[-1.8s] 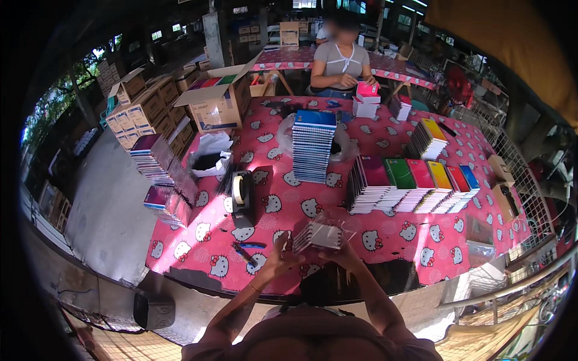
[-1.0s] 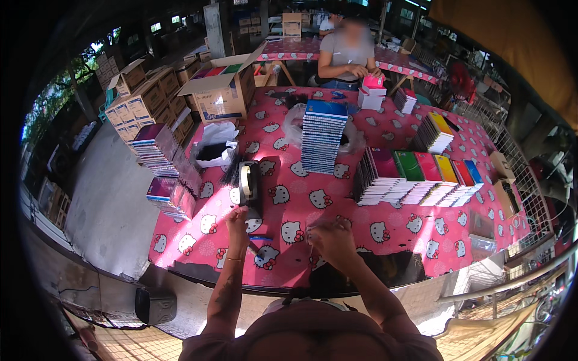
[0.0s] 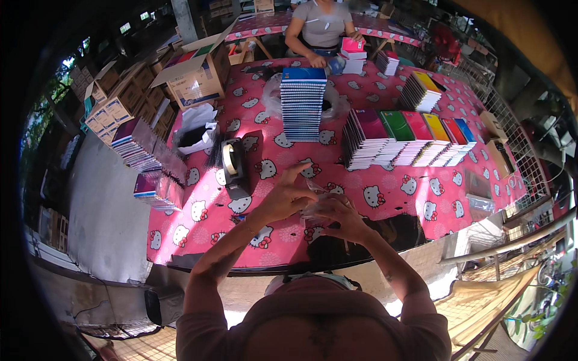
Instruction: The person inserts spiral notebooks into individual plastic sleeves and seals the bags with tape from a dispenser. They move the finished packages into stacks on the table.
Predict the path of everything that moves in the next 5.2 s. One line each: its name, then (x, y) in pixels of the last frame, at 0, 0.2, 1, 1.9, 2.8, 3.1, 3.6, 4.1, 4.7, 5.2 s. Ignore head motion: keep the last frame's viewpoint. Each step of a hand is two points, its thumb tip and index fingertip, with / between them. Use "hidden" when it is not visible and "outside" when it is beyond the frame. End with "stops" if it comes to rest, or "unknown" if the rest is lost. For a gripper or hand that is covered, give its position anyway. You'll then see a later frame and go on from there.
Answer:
plastic-wrapped notebook pack with purple cover: (316, 208) (319, 207) (313, 208) (315, 206) (312, 205) (307, 204) (291, 208) (143, 177) stops
left hand: (310, 203)/(315, 199) (316, 204)/(322, 188) (302, 213)/(302, 194) (309, 200)/(299, 185) (312, 198)/(307, 195) (302, 196)/(305, 196) (279, 222)/(265, 197) (136, 176)/(138, 197) (279, 147)/(276, 139) (385, 177)/(386, 173)
right hand: (324, 233)/(317, 214) (321, 232)/(315, 213) (320, 218)/(311, 198) (320, 202)/(319, 189) (317, 199)/(318, 189) (315, 199)/(315, 183) (333, 196)/(318, 184) (313, 221)/(310, 217) (433, 193)/(434, 189) (467, 187)/(469, 183)

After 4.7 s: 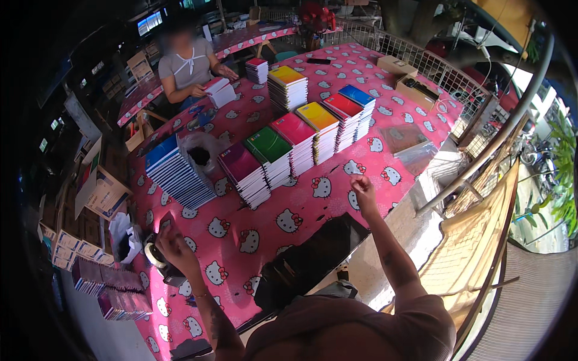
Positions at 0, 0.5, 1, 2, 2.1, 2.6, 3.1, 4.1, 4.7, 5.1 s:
clear plastic sleeve: hidden (399, 146) (401, 144) (362, 155) (344, 165) (255, 258) (227, 290) (219, 290) (236, 283) hidden
left hand: (176, 234)/(170, 228) (287, 201)/(285, 196) (311, 211)/(308, 207) (339, 158)/(341, 160) (303, 179)/(305, 180) (227, 246)/(230, 245) (200, 303)/(194, 295) (220, 302)/(212, 299) (256, 231)/(248, 222) (355, 133)/(350, 117)
right hand: (351, 181)/(351, 176) (393, 145)/(394, 140) (372, 132)/(376, 134) (375, 172)/(379, 165) (375, 176)/(379, 171) (293, 264)/(276, 260) (249, 274)/(240, 263) (244, 305)/(223, 282) (307, 207)/(308, 185) (366, 119)/(361, 101)

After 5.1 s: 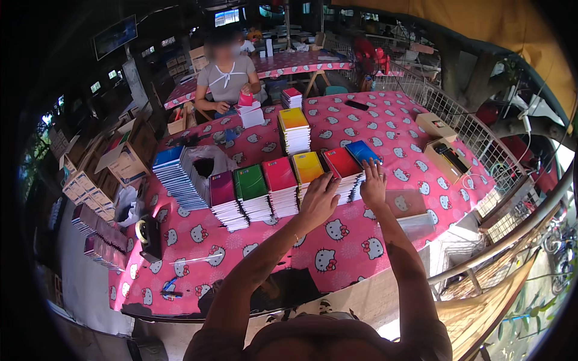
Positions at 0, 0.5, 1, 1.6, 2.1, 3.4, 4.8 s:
blue spiral notebook: (363, 153) (383, 188) (335, 249) (342, 245) (342, 245) (342, 245) hidden
red spiral notebook: (341, 162) (338, 157) (318, 259) (317, 258) (317, 258) (317, 258) hidden
yellow spiral notebook: (307, 166) (307, 166) (307, 166) (307, 166) (307, 166) (329, 211) hidden
green spiral notebook: (250, 182) (250, 182) (250, 182) (250, 182) (250, 182) (250, 182) (321, 255)
left hand: (339, 195)/(339, 178) (335, 163)/(334, 154) (329, 231)/(327, 223) (286, 194)/(285, 173) (277, 190)/(278, 171) (276, 184)/(276, 175) (322, 275)/(322, 260)
right hand: (366, 181)/(366, 161) (397, 193)/(396, 186) (340, 228)/(335, 219) (306, 241)/(304, 225) (318, 236)/(316, 220) (334, 233)/(329, 221) (333, 222)/(339, 200)

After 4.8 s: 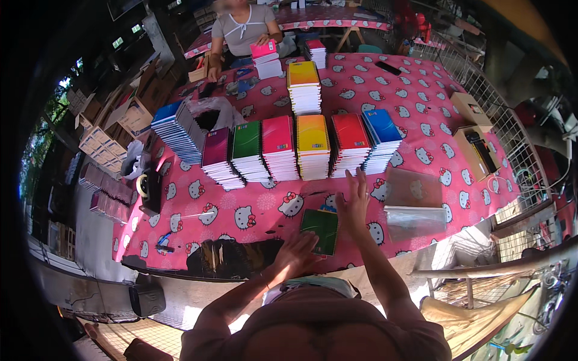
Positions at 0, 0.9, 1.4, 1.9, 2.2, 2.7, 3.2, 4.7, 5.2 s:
blue spiral notebook: hidden hidden hidden hidden hidden hidden hidden (175, 222) (205, 209)
green spiral notebook: (318, 231) (307, 223) (307, 223) hidden hidden hidden hidden hidden hidden
yellow spiral notebook: (312, 134) (321, 230) (317, 230) (332, 213) (291, 208) hidden hidden hidden hidden
purple spiral notebook: (216, 146) (216, 146) (213, 142) (323, 240) (291, 236) hidden hidden hidden hidden
bundle of assorted spiral notebooks: (318, 235) (322, 232) (319, 233) (326, 235) (294, 228) (228, 241) (246, 242) (177, 224) (207, 212)
left hand: (313, 253)/(317, 237) (285, 199)/(282, 181) (207, 144)/(198, 149) (325, 231)/(332, 208) (280, 225)/(285, 217) (229, 257)/(229, 238) (250, 255)/(244, 236) (166, 220)/(176, 226) (199, 206)/(197, 217)
right hand: (339, 197)/(351, 175) (349, 217)/(350, 210) (343, 221)/(348, 212) (347, 225)/(341, 220) (292, 220)/(310, 216) (245, 240)/(253, 219) (236, 257)/(253, 231) (219, 234)/(220, 209) (226, 219)/(234, 212)

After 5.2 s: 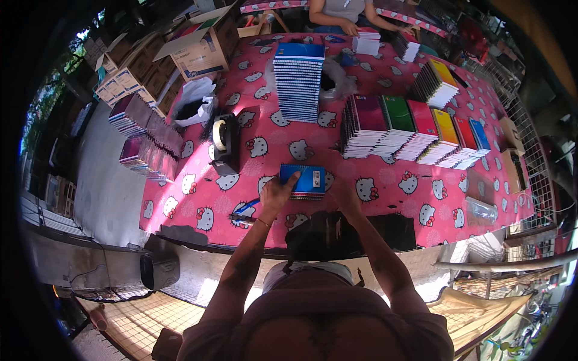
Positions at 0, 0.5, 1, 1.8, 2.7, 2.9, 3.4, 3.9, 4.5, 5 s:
clear plastic sleeve: (298, 197) (298, 197) (298, 197) (304, 179) (299, 182) (299, 180) (302, 178) (295, 177) (295, 178) (311, 178)
left hand: (297, 175)/(281, 187) (265, 176)/(274, 182) (251, 211)/(236, 193) (295, 141)/(297, 136) (294, 182)/(298, 179) (297, 187)/(299, 176) (254, 185)/(248, 170) (211, 180)/(213, 180) (297, 183)/(283, 181) (289, 191)/(291, 180)
right hand: (328, 192)/(330, 184) (325, 183)/(322, 183) (328, 221)/(329, 216) (280, 209)/(285, 187) (286, 206)/(287, 187) (296, 198)/(304, 175) (310, 197)/(308, 182) (303, 197)/(301, 183) (302, 196)/(305, 183) (311, 140)/(310, 161)

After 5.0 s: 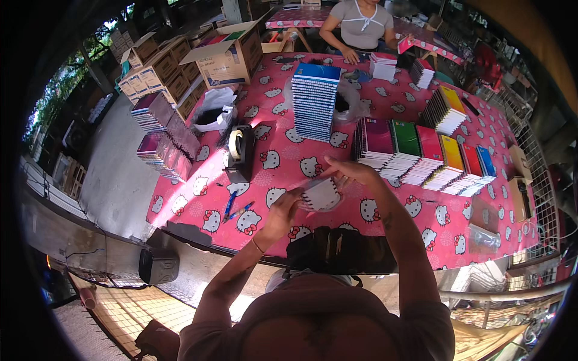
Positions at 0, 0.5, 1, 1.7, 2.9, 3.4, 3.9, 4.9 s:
clear plastic sleeve: (322, 194) (309, 192) (310, 195) (313, 195) hidden hidden hidden (310, 193)
bundle of assorted spiral notebooks: (322, 194) (309, 192) (311, 195) (314, 195) hidden hidden hidden (311, 193)
left hand: (298, 203)/(301, 192) (232, 167)/(232, 167) (262, 185)/(263, 179) (309, 185)/(315, 180) (289, 190)/(289, 183) (296, 189)/(300, 178) (297, 184)/(292, 179) (226, 182)/(228, 182)
right hand: (325, 158)/(322, 178) (314, 192)/(313, 178) (301, 200)/(301, 184) (317, 215)/(310, 197) (295, 196)/(297, 182) (296, 197)/(298, 180) (294, 188)/(296, 176) (316, 183)/(318, 174)

